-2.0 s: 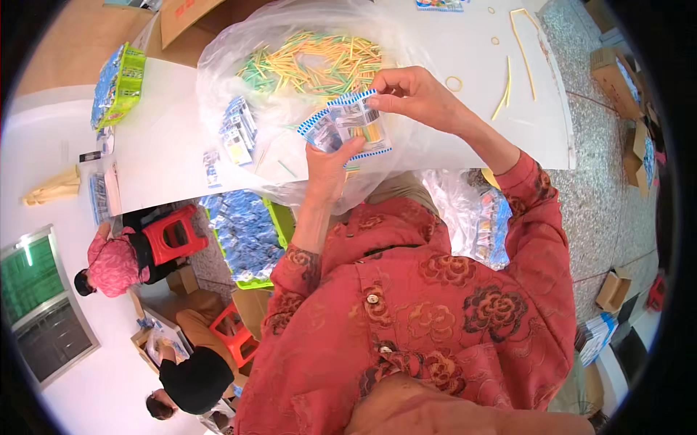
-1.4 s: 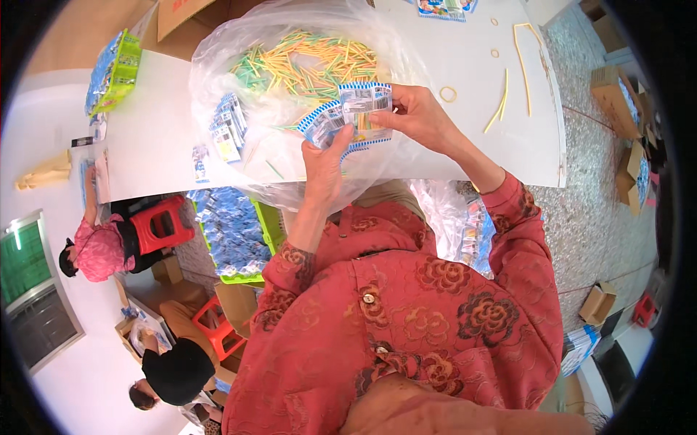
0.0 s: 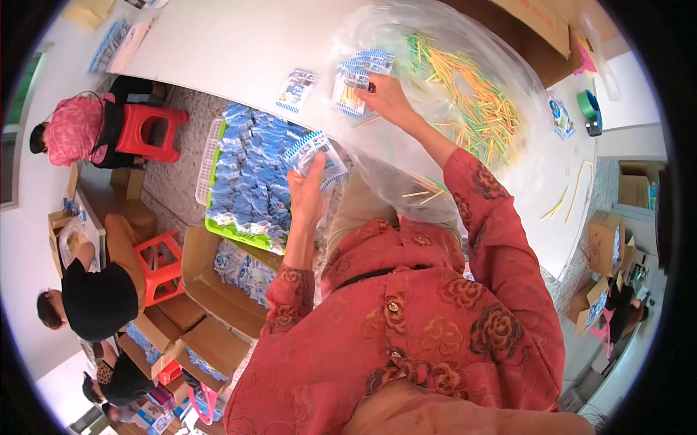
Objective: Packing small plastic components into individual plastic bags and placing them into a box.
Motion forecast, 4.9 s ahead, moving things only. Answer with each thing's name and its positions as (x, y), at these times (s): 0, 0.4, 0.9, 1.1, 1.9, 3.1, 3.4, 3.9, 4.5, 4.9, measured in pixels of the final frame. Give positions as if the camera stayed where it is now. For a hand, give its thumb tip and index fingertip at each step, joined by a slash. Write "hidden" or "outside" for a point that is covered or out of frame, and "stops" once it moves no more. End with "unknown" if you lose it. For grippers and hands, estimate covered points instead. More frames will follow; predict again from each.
blue-and-white printed packet: (322, 157) (344, 146) (414, 153) (421, 157) (435, 160) (436, 170) (437, 167) (438, 171) stops
blue-and-white printed packet: (298, 158) (319, 146) (385, 148) (388, 150) (402, 151) (410, 160) (408, 157) (409, 161) stops
left hand: (321, 156)/(322, 152) (341, 145)/(343, 137) (409, 157)/(407, 146) (414, 161)/(414, 150) (433, 169)/(431, 156) (436, 178)/(433, 160) (435, 178)/(432, 157) (439, 181)/(435, 158) stops
right hand: (356, 93)/(363, 90) (371, 98)/(372, 83) (428, 146)/(436, 142) (439, 151)/(444, 147) (455, 164)/(456, 146) (489, 147)/(488, 138) (518, 176)/(518, 169) (496, 133)/(491, 126) (475, 136)/(481, 127) (488, 116)/(492, 115)

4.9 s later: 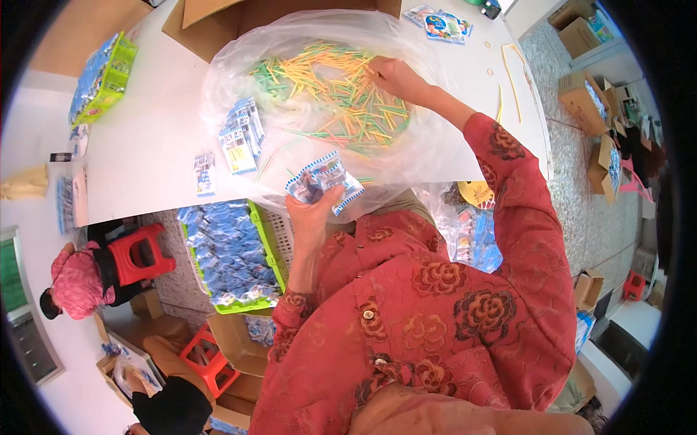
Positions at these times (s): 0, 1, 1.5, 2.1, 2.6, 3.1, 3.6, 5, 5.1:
blue-and-white printed packet: (335, 177) (356, 150) (360, 135) (368, 121) (359, 118) (350, 119) (353, 124) (339, 128) (339, 128)
blue-and-white printed packet: (303, 187) (329, 158) (335, 140) (336, 119) (321, 119) (310, 121) (309, 123) (297, 131) (297, 131)
bunch of thin colored sticks: (368, 74) (387, 92) (377, 98) (365, 117) (357, 123) (353, 125) (355, 130) (342, 136) (342, 136)
left hand: (339, 186)/(325, 168) (364, 161)/(356, 146) (368, 147)/(361, 135) (368, 129)/(361, 113) (357, 126)/(348, 108) (348, 127)/(338, 109) (348, 133)/(338, 111) (332, 135)/(322, 120) unknown
right hand: (370, 80)/(373, 75) (378, 109)/(367, 103) (371, 117)/(366, 109) (367, 83)/(356, 87) (365, 77)/(353, 70) (374, 78)/(361, 69) (388, 88)/(376, 80) (392, 106)/(384, 99) (393, 107)/(387, 101)

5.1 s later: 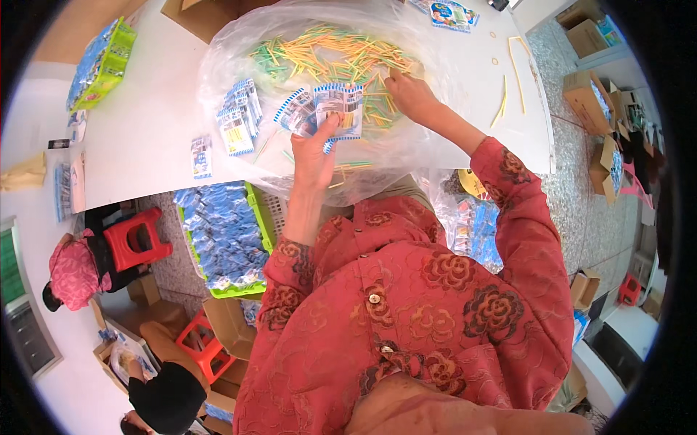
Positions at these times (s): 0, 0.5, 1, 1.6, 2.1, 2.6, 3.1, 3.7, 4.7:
blue-and-white printed packet: (339, 110) (341, 112) (347, 115) (348, 115) (352, 119) (350, 117) (351, 119) (353, 124) (352, 126)
bunch of thin colored sticks: (342, 119) (344, 121) (351, 124) (350, 124) (353, 127) (353, 124) (351, 127) (352, 132) (352, 133)
small bunch of thin colored sticks: (388, 74) (391, 55) (374, 59) (377, 69) (372, 75) (363, 81) (355, 93) (360, 93) hidden
right hand: (395, 92)/(389, 86) (392, 65)/(390, 58) (371, 68)/(361, 61) (377, 80)/(367, 72) (371, 84)/(362, 79) (364, 87)/(346, 72) (362, 80)/(341, 71) (369, 74)/(344, 65) (369, 88)/(355, 80)

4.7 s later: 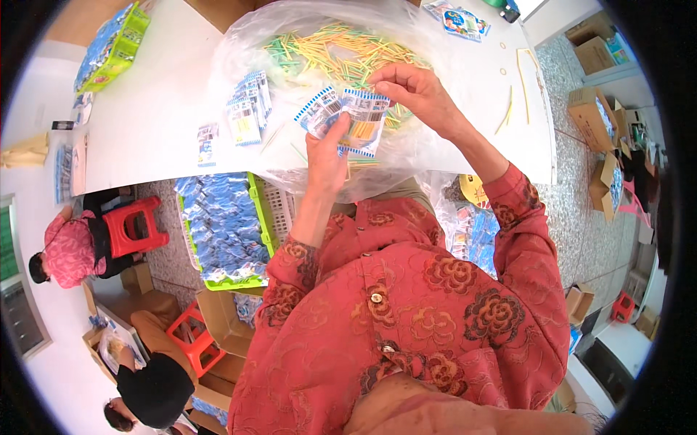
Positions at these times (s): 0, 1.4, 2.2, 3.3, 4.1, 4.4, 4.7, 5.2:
blue-and-white printed packet: (363, 122) (347, 110) (314, 126) (246, 132) stops
blue-and-white printed packet: (319, 111) (301, 117) (286, 137) (262, 165) (329, 146) (342, 162) (355, 166) (343, 167)
left hand: (342, 116)/(341, 102) (325, 116)/(318, 105) (297, 137)/(293, 130) (266, 165)/(272, 159) (339, 148)/(341, 153) (359, 165)/(356, 166) (362, 175)/(361, 171) (354, 167)/(351, 160)
right hand: (382, 86)/(368, 78) (362, 101)/(360, 93) (321, 127)/(316, 117) (257, 139)/(242, 124) (342, 144)/(330, 128) (363, 160)/(353, 145) (368, 170)/(364, 153) (355, 160)/(359, 156)

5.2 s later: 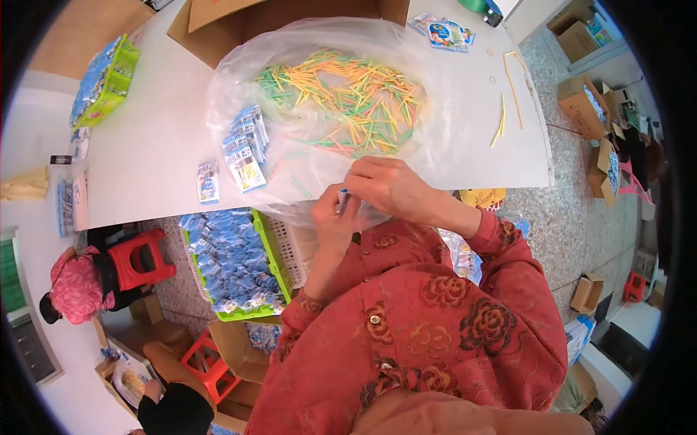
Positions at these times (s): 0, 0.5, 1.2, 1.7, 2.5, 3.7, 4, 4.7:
blue-and-white printed packet: (344, 199) (338, 191) (345, 197) (346, 196) (349, 191) (349, 170) (353, 157) (360, 144)
bunch of thin colored sticks: hidden hidden hidden hidden (400, 79) (382, 108) (378, 112) (384, 118)
left hand: (355, 197)/(352, 190) (342, 192)/(341, 187) (348, 198)/(347, 193) (349, 199)/(348, 193) (353, 193)/(351, 187) (355, 175)/(345, 180) (360, 164)/(351, 165) (368, 149)/(362, 148)
right hand: (355, 193)/(359, 188) (418, 87)/(410, 74) (428, 90)/(423, 86) (413, 85)/(409, 76) (411, 89)/(401, 81) (380, 105)/(372, 103) (376, 113)/(370, 112) (379, 127)/(376, 115)

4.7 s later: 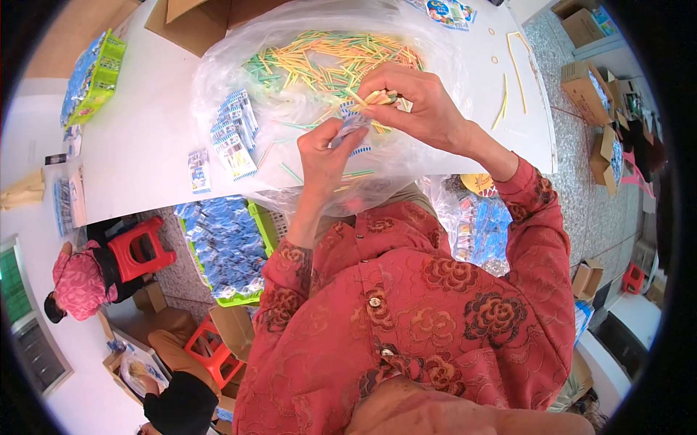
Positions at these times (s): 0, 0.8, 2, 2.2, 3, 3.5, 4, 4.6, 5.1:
blue-and-white printed packet: (353, 127) (339, 105) (302, 151) (257, 157) (246, 142) (250, 142) (247, 148) hidden hidden
stack of blue-and-white packets: (235, 122) (235, 122) (235, 122) (235, 122) (242, 122) (246, 121) (235, 133) (232, 145) (238, 143)
bunch of thin colored sticks: (376, 101) (341, 98) (305, 159) (262, 163) (248, 146) (253, 143) (248, 151) hidden hidden
left hand: (361, 132)/(355, 131) (349, 111)/(348, 100) (302, 161)/(299, 154) (257, 166)/(255, 160) (246, 151)/(223, 140) (248, 149)/(231, 137) (247, 154)/(223, 138) (256, 151)/(223, 133) (259, 149)/(232, 137)
right hand: (371, 111)/(367, 98) (363, 89)/(349, 77) (314, 149)/(311, 140) (267, 153)/(269, 145) (248, 86)/(241, 78) (252, 90)/(252, 84) (233, 108)/(231, 106) (238, 141)/(222, 122) (252, 150)/(224, 129)

